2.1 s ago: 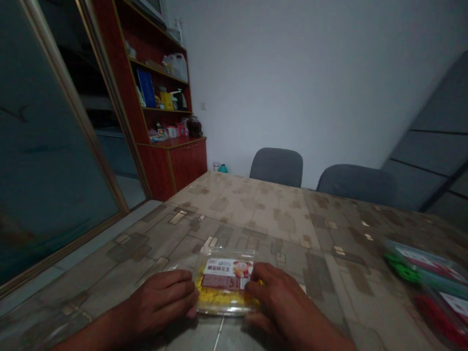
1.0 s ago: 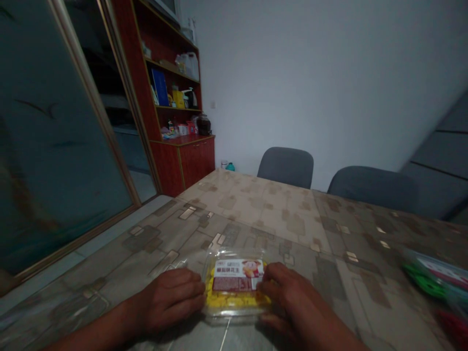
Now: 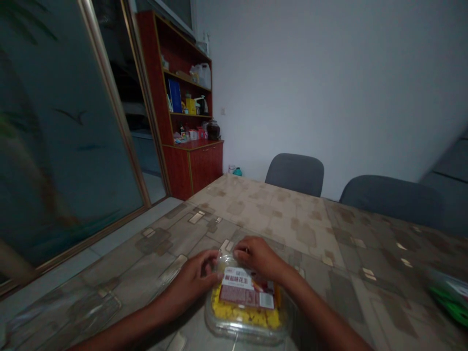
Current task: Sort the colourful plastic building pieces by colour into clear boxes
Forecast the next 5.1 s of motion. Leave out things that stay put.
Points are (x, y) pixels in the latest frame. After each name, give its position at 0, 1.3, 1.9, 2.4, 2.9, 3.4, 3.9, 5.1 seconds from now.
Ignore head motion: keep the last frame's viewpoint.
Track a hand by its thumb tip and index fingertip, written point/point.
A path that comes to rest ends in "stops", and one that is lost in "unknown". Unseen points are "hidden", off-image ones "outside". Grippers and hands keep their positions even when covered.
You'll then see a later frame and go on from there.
clear plastic box: (246, 307) (249, 309) (252, 311) (256, 311) (254, 312) (256, 313) (247, 317) (249, 314)
clear lid with white and maroon label: (247, 290) (249, 292) (253, 295) (255, 294) (256, 301) (257, 302) (261, 303) (323, 305)
bunch of yellow plastic pieces: (246, 312) (247, 314) (250, 317) (255, 319) (253, 323) (255, 325) (240, 318) (251, 316)
left hand: (222, 274)/(222, 261) (232, 270)/(226, 258) (233, 268)/(228, 256) (234, 266)/(232, 255) (235, 261)/(235, 261) (231, 269)/(233, 277) (226, 294)/(243, 277) (229, 274)/(242, 259)
right hand: (238, 256)/(235, 264) (238, 260)/(236, 255) (242, 259)/(239, 256) (242, 260)/(242, 260) (238, 262)/(243, 264) (241, 263)/(244, 267) (243, 253)/(248, 255) (344, 312)/(326, 305)

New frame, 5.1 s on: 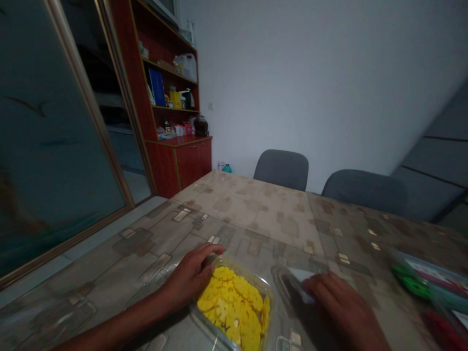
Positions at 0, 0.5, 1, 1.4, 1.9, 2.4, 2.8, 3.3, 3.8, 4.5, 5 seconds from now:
clear plastic box: (233, 306) (229, 304) (229, 302) (230, 257) (247, 245) (248, 269) (172, 241) (143, 266) (154, 250) stops
clear lid with white and maroon label: (301, 291) (303, 297) (303, 283) (296, 256) (299, 248) (297, 247) (287, 229) (276, 228) (263, 251) (242, 230) (228, 213)
bunch of yellow plastic pieces: (233, 307) (230, 302) (231, 302) (229, 254) (251, 249) (264, 283) (264, 281) (264, 281) (264, 281) (264, 281) (261, 276)
left hand: (213, 269)/(226, 254) (211, 264)/(215, 250) (210, 268)/(202, 268) (214, 241)/(203, 243) (225, 244)/(223, 255) (217, 274)/(209, 287) (157, 241)/(136, 265) (108, 261)/(98, 287) (152, 243)/(152, 233) (228, 216)/(221, 212) (209, 203)/(204, 198)
right hand: (320, 295)/(304, 290) (301, 325)/(291, 312) (308, 304)/(293, 296) (310, 258)/(301, 258) (310, 253)/(306, 257) (309, 256)/(307, 259) (305, 230)/(314, 236) (294, 224)/(301, 227) (284, 228)/(285, 229) (276, 222)/(268, 232) (267, 245)/(264, 248)

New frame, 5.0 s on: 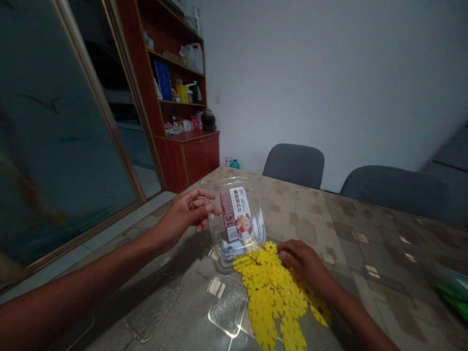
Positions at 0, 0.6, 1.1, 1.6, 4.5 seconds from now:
clear plastic box: (153, 259) (153, 259) (153, 259) (185, 221) (233, 208)
clear lid with white and maroon label: (237, 216) (217, 199) (147, 252) stops
bunch of yellow plastic pieces: (276, 292) (272, 290) (270, 293) (271, 289) (285, 278)
left hand: (216, 205)/(210, 199) (212, 185)/(209, 182) (162, 229)/(165, 221) (183, 199)/(182, 196) (304, 341)/(327, 344)
right hand: (281, 252)/(277, 254) (255, 269)/(249, 251) (264, 265)/(258, 255) (288, 268)/(280, 255) outside

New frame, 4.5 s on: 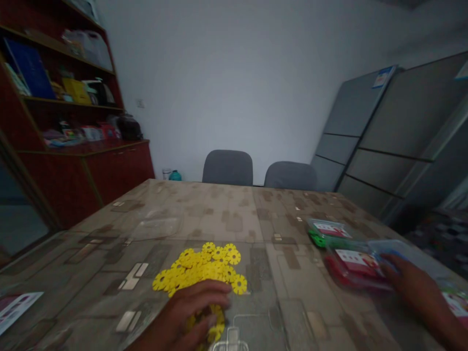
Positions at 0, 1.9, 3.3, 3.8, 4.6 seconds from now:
bunch of yellow plastic pieces: (201, 273) (200, 284) (124, 282) (125, 265) (79, 263)
clear plastic box: (355, 272) outside hidden outside outside
clear lid with white and red label: (358, 260) outside hidden (88, 330) outside
bunch of red plastic pieces: (353, 274) outside hidden outside outside
right hand: (381, 259)/(375, 260) outside (166, 230)/(166, 222) (189, 235)/(187, 228) unknown

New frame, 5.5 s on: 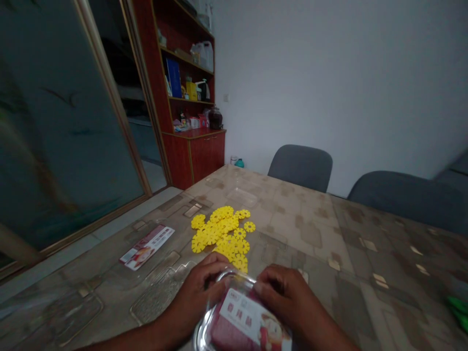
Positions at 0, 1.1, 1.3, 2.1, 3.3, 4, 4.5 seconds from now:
left hand: (236, 279)/(238, 285) (226, 281)/(229, 275) (226, 280)/(230, 274) (234, 281)/(231, 275) (224, 278)/(227, 277) (236, 302)/(228, 284) (238, 299)/(226, 279)
right hand: (256, 282)/(260, 300) (254, 284)/(257, 289) (254, 287)/(258, 290) (238, 283)/(246, 279) (243, 281)/(240, 281) (247, 283)/(241, 281) (242, 280)/(245, 281)

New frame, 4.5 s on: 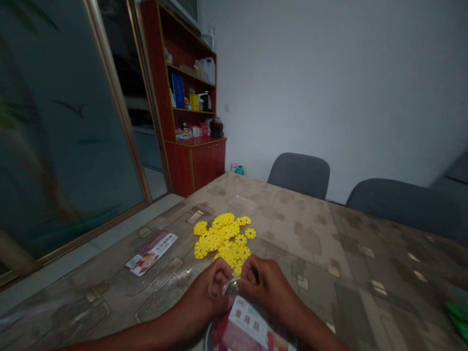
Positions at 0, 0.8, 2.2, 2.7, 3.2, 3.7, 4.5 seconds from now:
clear plastic box: (244, 328) (245, 330) (256, 323) (243, 316) (219, 244) (210, 211) (251, 228)
clear lid with white and red label: (248, 324) (248, 325) (201, 274) (143, 285) (144, 297) stops
bunch of red plastic pieces: (240, 335) (242, 335) (253, 327) (244, 320) (220, 244) (211, 218) (194, 225)
left hand: (241, 303)/(229, 285) (247, 295)/(236, 279) (184, 233)/(181, 217) (115, 271)/(122, 259) (203, 215)/(211, 209) (194, 208)/(203, 188) (230, 218)/(228, 200)
right hand: (244, 286)/(247, 286) (251, 287)/(251, 289) (281, 297)/(274, 301) (275, 303)/(270, 323) (253, 238)/(244, 236) (261, 244)/(256, 240) (281, 228)/(278, 220)

